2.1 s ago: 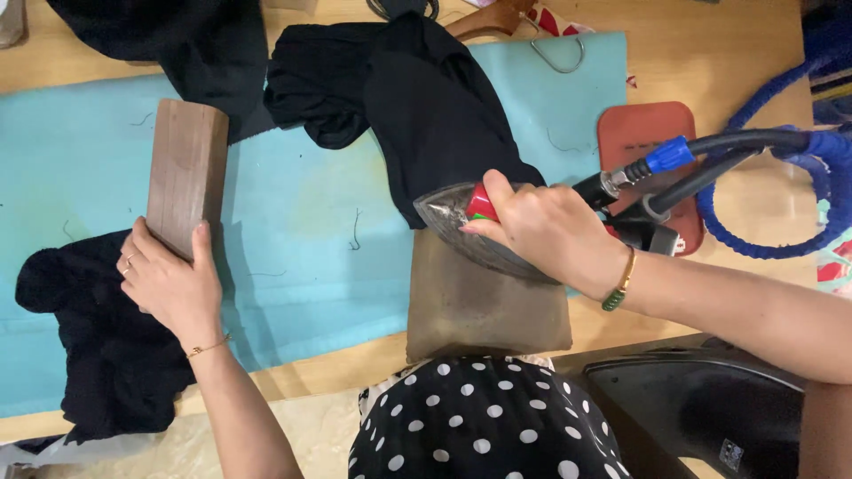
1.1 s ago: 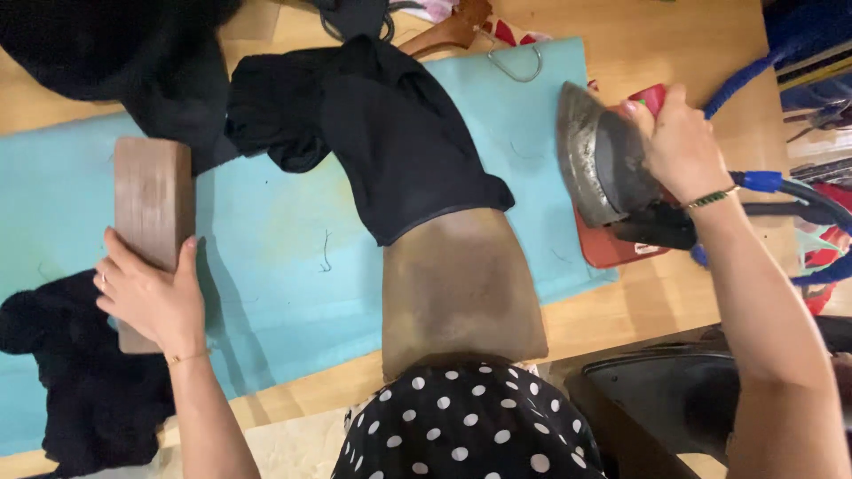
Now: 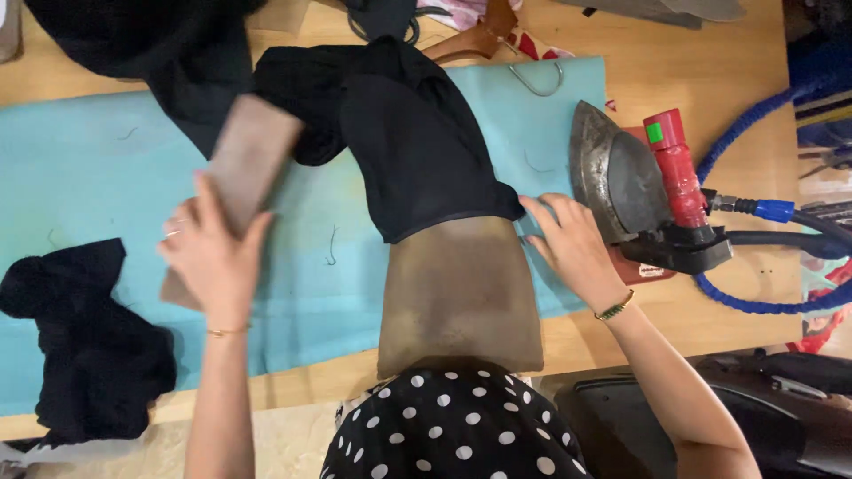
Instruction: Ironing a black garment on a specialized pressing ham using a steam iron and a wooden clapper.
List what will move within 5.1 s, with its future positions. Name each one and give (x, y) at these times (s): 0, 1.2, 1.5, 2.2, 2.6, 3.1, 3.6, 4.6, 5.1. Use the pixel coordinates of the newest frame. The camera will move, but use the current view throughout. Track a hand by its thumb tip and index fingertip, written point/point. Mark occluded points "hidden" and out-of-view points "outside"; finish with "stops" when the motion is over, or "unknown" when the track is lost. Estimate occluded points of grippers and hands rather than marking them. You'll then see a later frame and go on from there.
wooden clapper block: (233, 197) (183, 228) stops
black garment: (397, 133) (375, 143) (377, 151) (375, 151) (364, 144) (357, 144) (359, 142) (385, 124) (386, 130)
left hand: (274, 221)/(204, 176) (310, 142)/(320, 134) (304, 141)/(313, 128) (392, 170)/(371, 127) (401, 165)/(391, 182) (391, 161)/(367, 184) (383, 160)/(372, 171) (406, 232)/(410, 210) (419, 220)/(416, 191)
right hand: (528, 240)/(523, 197) (531, 124)/(514, 136) (522, 128)/(506, 141) (470, 184)/(479, 162) (477, 182)/(475, 167) (469, 180)/(457, 172) (485, 165)/(486, 132) (514, 198)/(511, 187) (482, 226)/(482, 183)

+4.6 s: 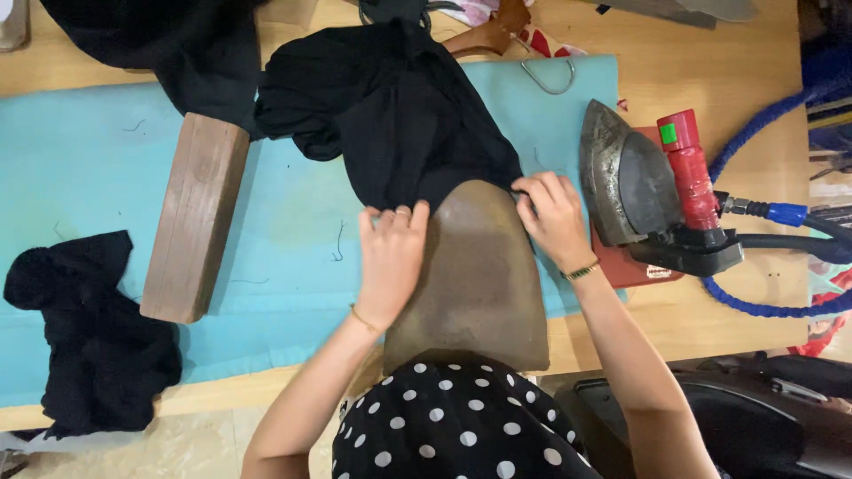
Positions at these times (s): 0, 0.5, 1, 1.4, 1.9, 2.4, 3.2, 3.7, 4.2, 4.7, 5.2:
steam iron with red handle: (647, 186) (647, 186) (649, 189) (605, 208) (530, 206) (546, 217) (663, 224) (663, 210) stops
wooden clapper block: (194, 218) (194, 218) (194, 218) (194, 218) (194, 218) (194, 218) (322, 157) (476, 180) (207, 188) (157, 199) (157, 199)
black garment: (399, 117) (403, 123) (400, 121) (392, 116) (388, 116) (419, 114) (419, 114) (419, 114) (425, 122) (405, 119) (401, 147)
left hand: (417, 226)/(421, 204) (430, 215)/(427, 185) (432, 221)/(430, 197) (444, 233)/(435, 215) (446, 234)/(434, 223) (370, 210)/(359, 205) (352, 195)/(302, 138) (496, 210)/(514, 146) (248, 192)/(196, 149) (416, 217)/(402, 184) (403, 263)/(400, 253)
right hand: (525, 194)/(522, 183) (493, 221)/(494, 178) (664, 153)/(700, 132) (609, 151)/(621, 142) (500, 166)/(534, 146) (521, 187)/(556, 164) (678, 189)/(703, 199) (674, 159)/(721, 120) (521, 169)/(512, 159) (491, 127)/(490, 137) (505, 222)/(509, 223)

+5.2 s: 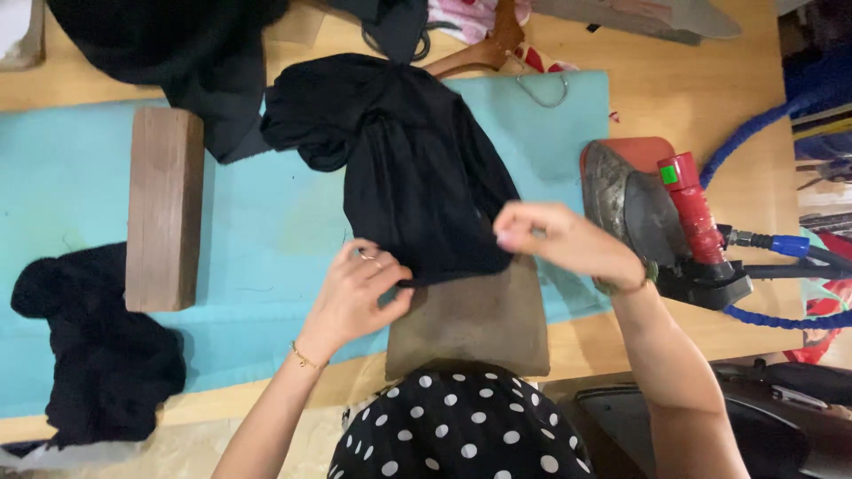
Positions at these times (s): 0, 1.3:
black garment: (406, 166) (396, 196)
left hand: (405, 276)/(402, 266) (462, 81)/(456, 78)
right hand: (504, 236)/(508, 236) (481, 289)/(477, 275)

